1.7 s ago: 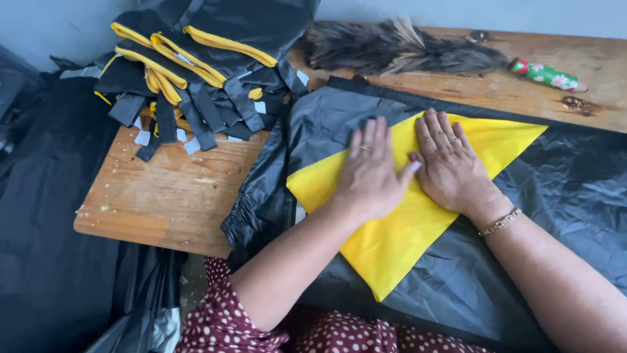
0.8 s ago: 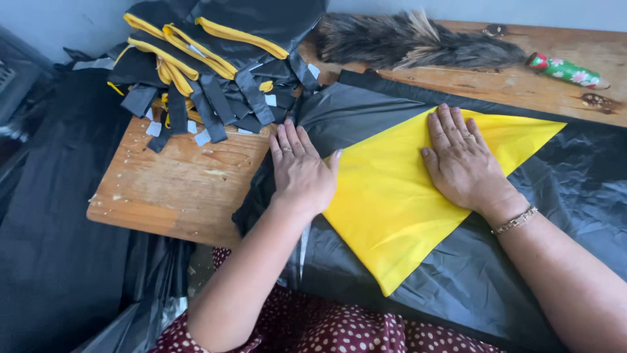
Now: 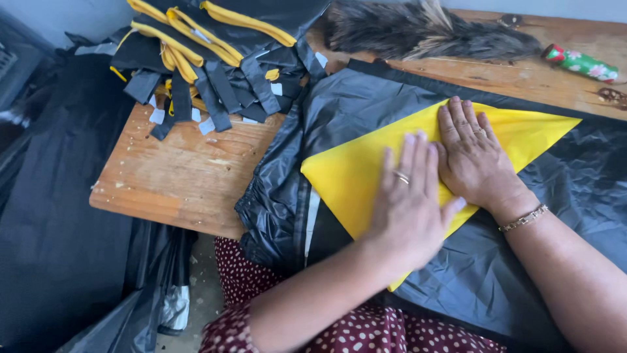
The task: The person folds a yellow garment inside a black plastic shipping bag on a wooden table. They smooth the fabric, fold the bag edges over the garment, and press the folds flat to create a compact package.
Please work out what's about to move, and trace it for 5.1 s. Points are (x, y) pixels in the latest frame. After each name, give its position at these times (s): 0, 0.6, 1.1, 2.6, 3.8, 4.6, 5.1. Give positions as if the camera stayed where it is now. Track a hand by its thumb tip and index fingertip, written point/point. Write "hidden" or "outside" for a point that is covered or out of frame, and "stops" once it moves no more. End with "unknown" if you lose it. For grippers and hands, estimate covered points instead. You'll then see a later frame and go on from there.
black plastic garment with yellow panel: (465, 206) (465, 206) (465, 206) (474, 208) (389, 202) (388, 191) (388, 191)
left hand: (464, 199)/(433, 146) (464, 212)/(432, 156) (379, 173)/(320, 131) (451, 184)/(430, 134) (375, 164)/(364, 137) (429, 132)/(407, 101) (437, 140)/(428, 105)
right hand: (432, 148)/(442, 110) (433, 146)/(445, 108) (431, 147)/(444, 108) (439, 126)/(445, 76) (360, 130)/(363, 95) (417, 171)/(437, 125) (481, 153)/(516, 118)

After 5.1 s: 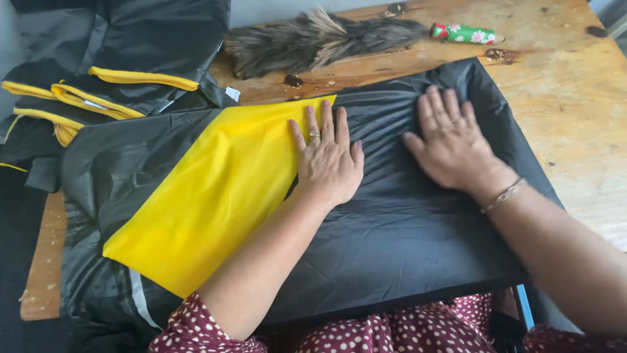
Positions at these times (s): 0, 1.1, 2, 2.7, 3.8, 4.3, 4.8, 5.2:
left hand: (357, 140)/(341, 109) (362, 147)/(346, 114) (374, 142)/(354, 110) (370, 149)/(348, 112) (362, 123)/(348, 110) (366, 127)/(354, 110) (369, 149)/(351, 116) (369, 152)/(351, 117)
right hand: (403, 139)/(423, 98) (366, 142)/(377, 108) (404, 127)/(426, 92) (369, 164)/(363, 129) (375, 192)/(391, 133) (440, 196)/(467, 147) (404, 225)/(416, 164) (380, 180)/(388, 125)

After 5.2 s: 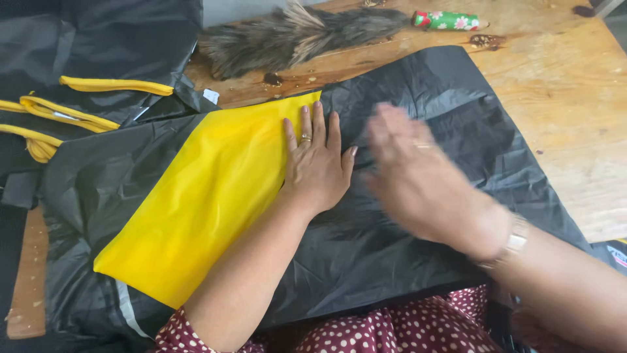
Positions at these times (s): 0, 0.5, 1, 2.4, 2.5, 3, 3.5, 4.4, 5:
left hand: (354, 149)/(334, 113) (356, 148)/(343, 114) (351, 155)/(335, 130) (353, 149)/(341, 115) (353, 137)/(337, 109) (320, 123)/(313, 99) (328, 119)/(317, 99) (344, 141)/(322, 103) (373, 123)/(354, 92)
right hand: (364, 179)/(370, 122) (417, 133)/(442, 90) (328, 135)/(332, 94) (359, 188)/(368, 133) (389, 164)/(403, 111) (319, 227)/(322, 161) (343, 167)/(341, 118) (367, 95)/(423, 57) (359, 100)/(395, 64)

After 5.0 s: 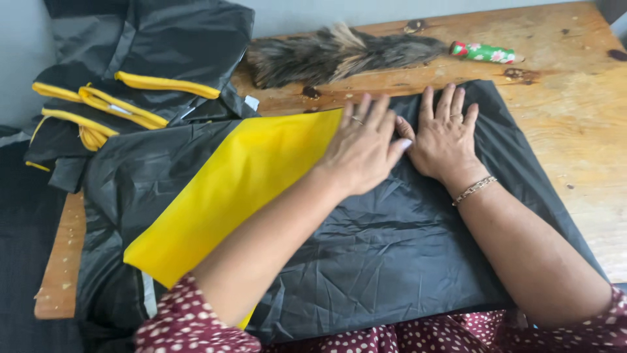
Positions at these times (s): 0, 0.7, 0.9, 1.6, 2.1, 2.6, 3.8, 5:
black plastic garment with yellow panel: (341, 218) (331, 216) (333, 216) (321, 214) (326, 220) (335, 227) (349, 216) (344, 236)
left hand: (409, 144)/(392, 113) (381, 164)/(357, 134) (378, 179)/(362, 138) (381, 188)/(367, 153) (378, 205)/(352, 191) (370, 205)/(352, 205) (336, 138)/(330, 95) (388, 207)/(387, 149)
right hand: (394, 120)/(431, 89) (395, 129)/(388, 115) (394, 138)/(381, 98) (415, 128)/(413, 115) (443, 125)/(432, 118) (477, 138)/(460, 132) (462, 186)/(453, 194) (466, 201)/(461, 191)

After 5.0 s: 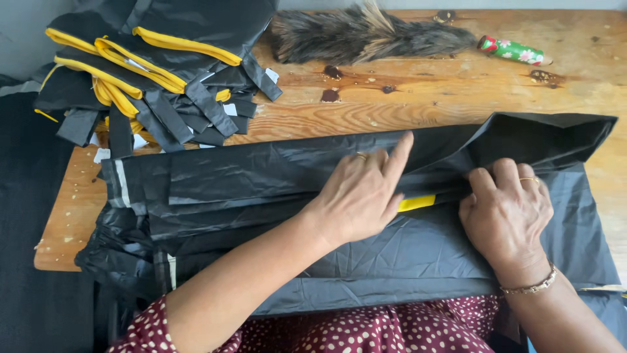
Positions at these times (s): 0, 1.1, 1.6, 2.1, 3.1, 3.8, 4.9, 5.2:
black plastic garment with yellow panel: (358, 218) (389, 213) (391, 211) (394, 213) (389, 211) (378, 213) (376, 218) (366, 215)
left hand: (402, 194)/(410, 134) (360, 180)/(373, 148) (361, 170)/(360, 164) (331, 177)/(337, 151) (298, 220)/(313, 188) (390, 188)/(387, 143) (387, 189)/(397, 169) (380, 186)/(379, 192)
right hand: (480, 197)/(476, 186) (526, 197)/(546, 166) (450, 179)/(436, 154) (473, 175)/(462, 162) (460, 175)/(444, 160) (377, 192)/(393, 140) (420, 236)/(429, 203) (416, 221)/(425, 199)

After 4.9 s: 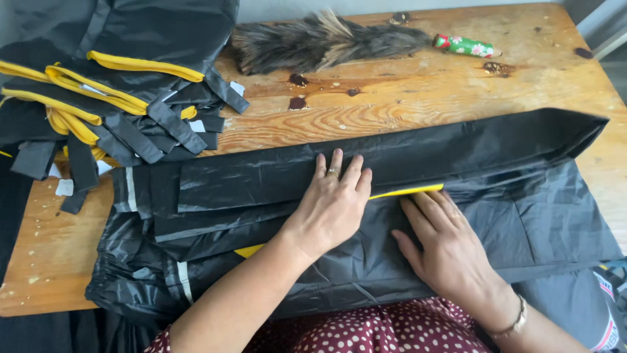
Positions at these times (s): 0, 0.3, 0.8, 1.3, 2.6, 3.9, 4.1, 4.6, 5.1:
black plastic garment with yellow panel: (353, 221) (344, 218) (342, 217) (339, 218) (323, 218) (319, 217) (320, 218) (323, 218) (317, 218)
left hand: (359, 190)/(367, 170) (352, 188)/(352, 195) (345, 189)/(350, 187) (295, 229)/(298, 176) (392, 176)/(383, 132) (372, 183)/(380, 165) (430, 170)/(401, 151) (395, 185)/(382, 139) (392, 187)/(397, 153)
right hand: (395, 233)/(401, 200) (393, 218)/(400, 196) (417, 178)/(437, 125) (397, 189)/(432, 143) (429, 159)/(484, 133) (443, 155)/(482, 140) (442, 156)/(483, 149) (457, 166)/(486, 155) (438, 176)/(447, 116)

